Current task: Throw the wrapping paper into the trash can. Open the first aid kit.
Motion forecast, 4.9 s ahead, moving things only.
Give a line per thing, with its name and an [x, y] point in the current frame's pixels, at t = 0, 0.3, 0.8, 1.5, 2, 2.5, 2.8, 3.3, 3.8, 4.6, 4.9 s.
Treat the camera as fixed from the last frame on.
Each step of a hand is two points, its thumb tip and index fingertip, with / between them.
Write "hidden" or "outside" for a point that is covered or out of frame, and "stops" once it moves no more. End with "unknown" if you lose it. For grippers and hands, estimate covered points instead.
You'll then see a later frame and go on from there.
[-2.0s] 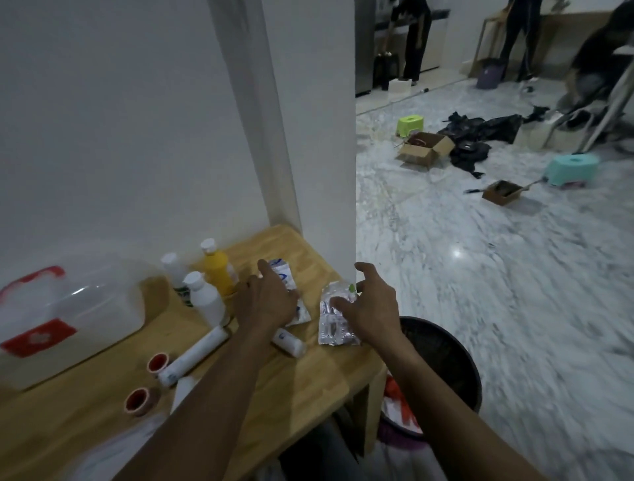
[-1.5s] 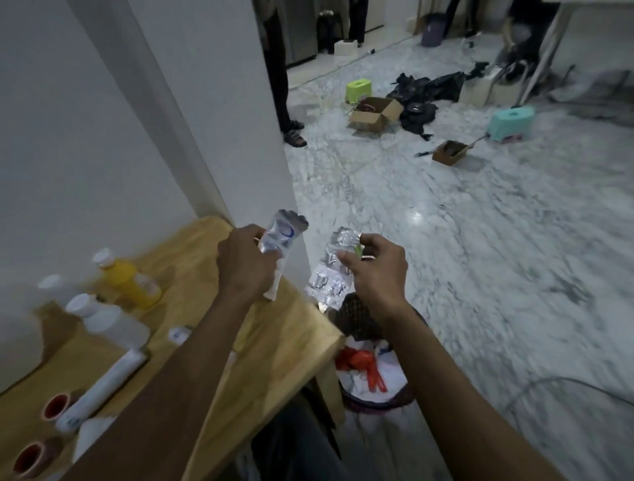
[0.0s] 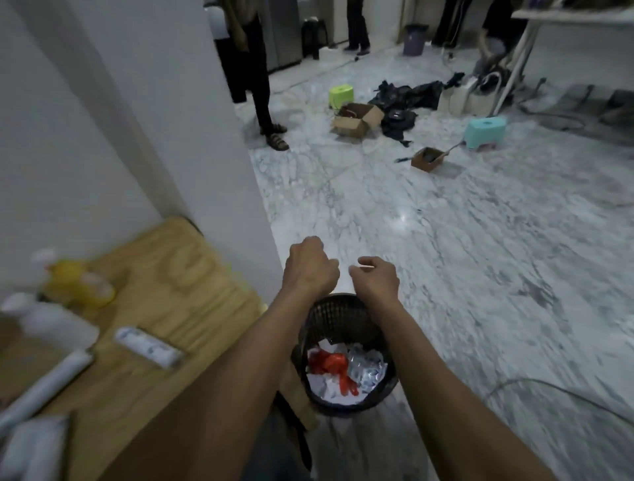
left hand: [333, 258]/[325, 253] [215, 250]/[201, 232] outside outside outside outside outside outside outside outside outside
right hand: [355, 265]/[360, 258] [251, 241]/[254, 228] outside outside outside outside outside outside outside outside outside

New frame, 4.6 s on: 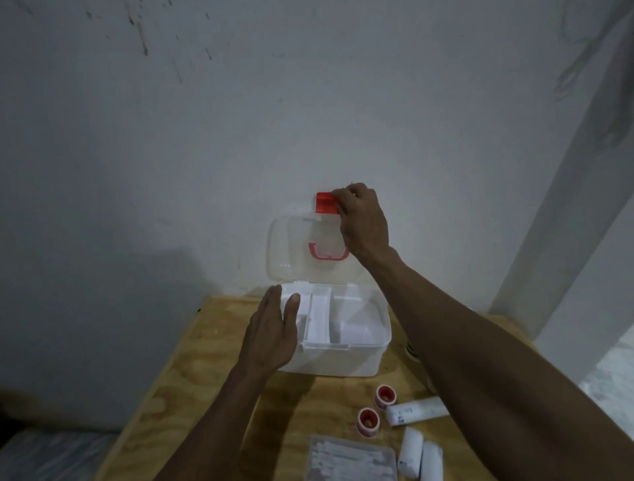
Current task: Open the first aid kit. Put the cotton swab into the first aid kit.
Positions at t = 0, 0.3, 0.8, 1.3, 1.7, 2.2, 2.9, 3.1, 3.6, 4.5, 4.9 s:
clear cotton swab box: [352, 462] [352, 462] [352, 462] [352, 462] [342, 475] [341, 456] hidden hidden hidden hidden hidden
left hand: [297, 294]/[284, 286] [296, 301]/[293, 295] [296, 297]/[284, 291] [306, 300]/[286, 287] [314, 307]/[292, 290] [316, 310]/[297, 288] [320, 312]/[300, 288] [314, 310]/[300, 288] stops
right hand: [340, 207]/[337, 194] [347, 217]/[340, 202] [344, 217]/[341, 195] [361, 247]/[363, 228] outside/[326, 426] [326, 477]/[325, 416] [337, 310]/[354, 289] [336, 320]/[347, 301] [345, 328]/[350, 317] [323, 281]/[332, 307] [317, 281]/[315, 303]

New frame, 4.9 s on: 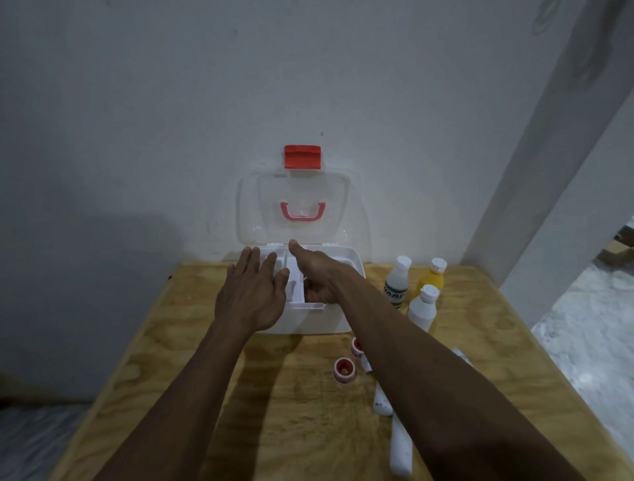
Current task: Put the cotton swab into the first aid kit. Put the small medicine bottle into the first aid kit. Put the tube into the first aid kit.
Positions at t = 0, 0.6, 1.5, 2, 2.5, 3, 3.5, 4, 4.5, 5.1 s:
small red and white tape roll: [344, 370] [344, 370] [344, 370] [344, 370] [346, 367] [306, 352] [259, 253] [259, 264] [259, 267] [259, 270]
small red and white tape roll: [357, 347] [357, 347] [357, 347] [357, 347] [355, 346] [340, 334] [272, 243] [273, 259] stops
left hand: [284, 269]/[272, 249] [286, 267]/[272, 247] [266, 187]/[243, 179] [314, 292]/[300, 269] [353, 377]/[350, 373] [309, 364]/[308, 351] [261, 252]/[256, 248] [261, 265]/[261, 260] [258, 264]/[254, 254] [382, 362]/[377, 354]
right hand: [290, 240]/[289, 263] [316, 209]/[320, 234] [356, 179]/[362, 166] [366, 245]/[362, 242] [352, 345]/[359, 346] [333, 335]/[339, 338] [272, 249]/[272, 242] [272, 257]/[272, 250] [293, 251]/[282, 236] [406, 388]/[414, 367]

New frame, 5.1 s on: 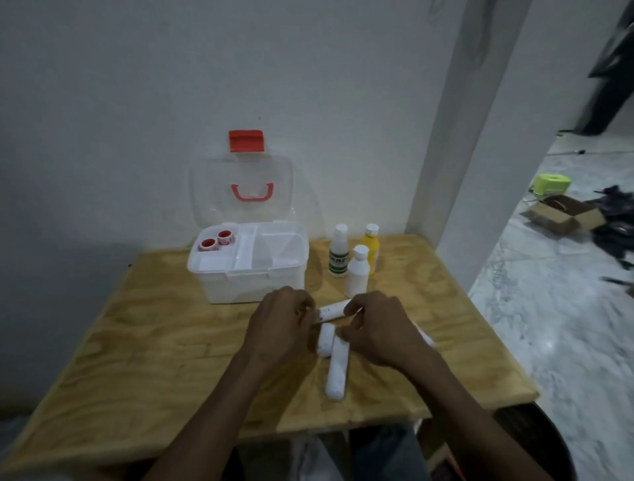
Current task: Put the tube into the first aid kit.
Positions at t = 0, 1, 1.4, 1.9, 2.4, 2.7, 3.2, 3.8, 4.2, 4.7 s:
short white gauze roll: [326, 339] [280, 306] [203, 244] [204, 251] [205, 258] stops
long white gauze roll: [338, 366] [322, 296] [243, 235] [238, 249] [243, 250] stops
white tube with blue print: [335, 310] [335, 310] [335, 310] [335, 310] [335, 310] [335, 310] [354, 306] [310, 289] [247, 224] [255, 250]
white tube with blue print: [425, 336] [425, 336] [425, 336] [425, 336] [425, 336] [419, 332] [410, 326] [356, 293] [292, 220] [278, 248]
left hand: [318, 311]/[316, 307] [282, 309]/[284, 286] [205, 244]/[200, 229] [212, 250]/[208, 239] [228, 237]/[220, 228] [286, 256]/[282, 245] [347, 309]/[346, 301] [315, 287]/[307, 243] [249, 217]/[247, 194] [260, 254]/[261, 239]
right hand: [338, 328]/[347, 313] [315, 295]/[323, 267] [233, 229]/[252, 203] [234, 246]/[244, 223] [249, 237]/[261, 219] [323, 254]/[328, 249] [387, 308]/[396, 295] [351, 271]/[350, 241] [294, 207]/[292, 193] [281, 252]/[274, 239]

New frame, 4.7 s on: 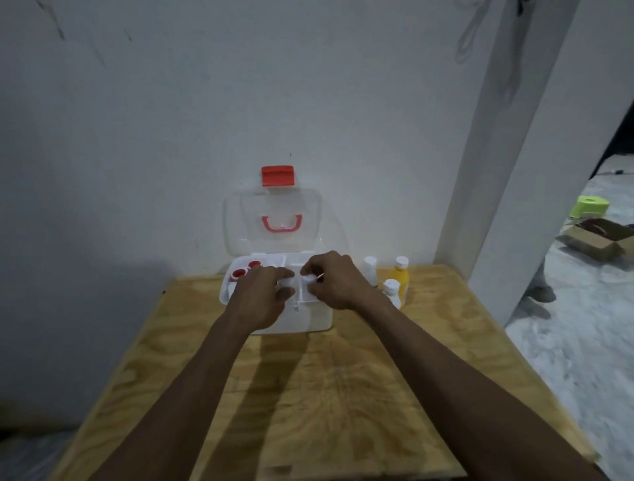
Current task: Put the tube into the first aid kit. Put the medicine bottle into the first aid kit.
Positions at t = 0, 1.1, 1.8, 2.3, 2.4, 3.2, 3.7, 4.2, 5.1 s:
bottle with green label: [369, 270] [369, 270] [369, 270] [372, 289] [373, 289] [323, 241] [294, 269] [298, 272] [294, 274]
plain white bottle: [391, 293] [391, 293] [391, 293] [394, 307] [394, 307] [373, 252] [320, 267] [320, 280] [320, 280]
yellow bottle with white cap: [399, 276] [399, 276] [399, 276] [399, 276] [399, 276] [399, 276] [399, 276] [399, 276] [392, 297]
left hand: [291, 286]/[292, 271] [285, 283]/[291, 281] [304, 266]/[302, 254] [370, 268]/[370, 241] [373, 271]/[374, 248] [319, 223]/[318, 206] [292, 260]/[294, 247] [298, 276]/[301, 258] [269, 277]/[259, 269]
right hand: [312, 285]/[304, 272] [320, 289]/[303, 264] [346, 260]/[333, 241] [390, 291]/[392, 270] [388, 294]/[390, 273] [370, 230]/[377, 213] [311, 258]/[318, 243] [313, 274]/[318, 258] [395, 264]/[389, 251]

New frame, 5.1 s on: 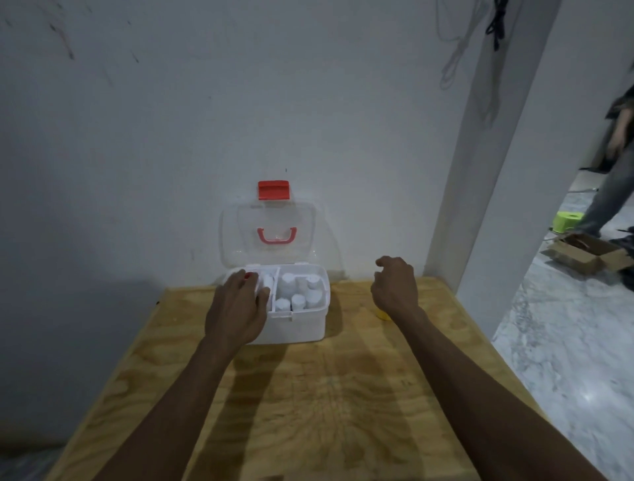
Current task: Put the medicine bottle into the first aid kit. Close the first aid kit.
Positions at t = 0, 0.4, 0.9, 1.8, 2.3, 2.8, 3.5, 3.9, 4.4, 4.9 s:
yellow bottle with white cap: [382, 307] [360, 279] [299, 266] [299, 279] [299, 279] [299, 279] hidden hidden hidden hidden
left hand: [264, 288]/[254, 280] [264, 288]/[259, 283] [262, 288]/[258, 280] [263, 287]/[259, 277] [262, 288]/[260, 276] [262, 285]/[254, 270] [239, 284]/[246, 274] [255, 300]/[248, 272] [268, 317]/[247, 277] [269, 296]/[251, 263]
right hand: [385, 276]/[380, 264] [367, 254]/[367, 242] [300, 245]/[298, 230] [295, 251]/[297, 243] [280, 191]/[292, 183] [281, 185]/[283, 191] [282, 308]/[284, 300] [277, 305]/[292, 272] [272, 315]/[295, 272] [275, 291]/[294, 258]

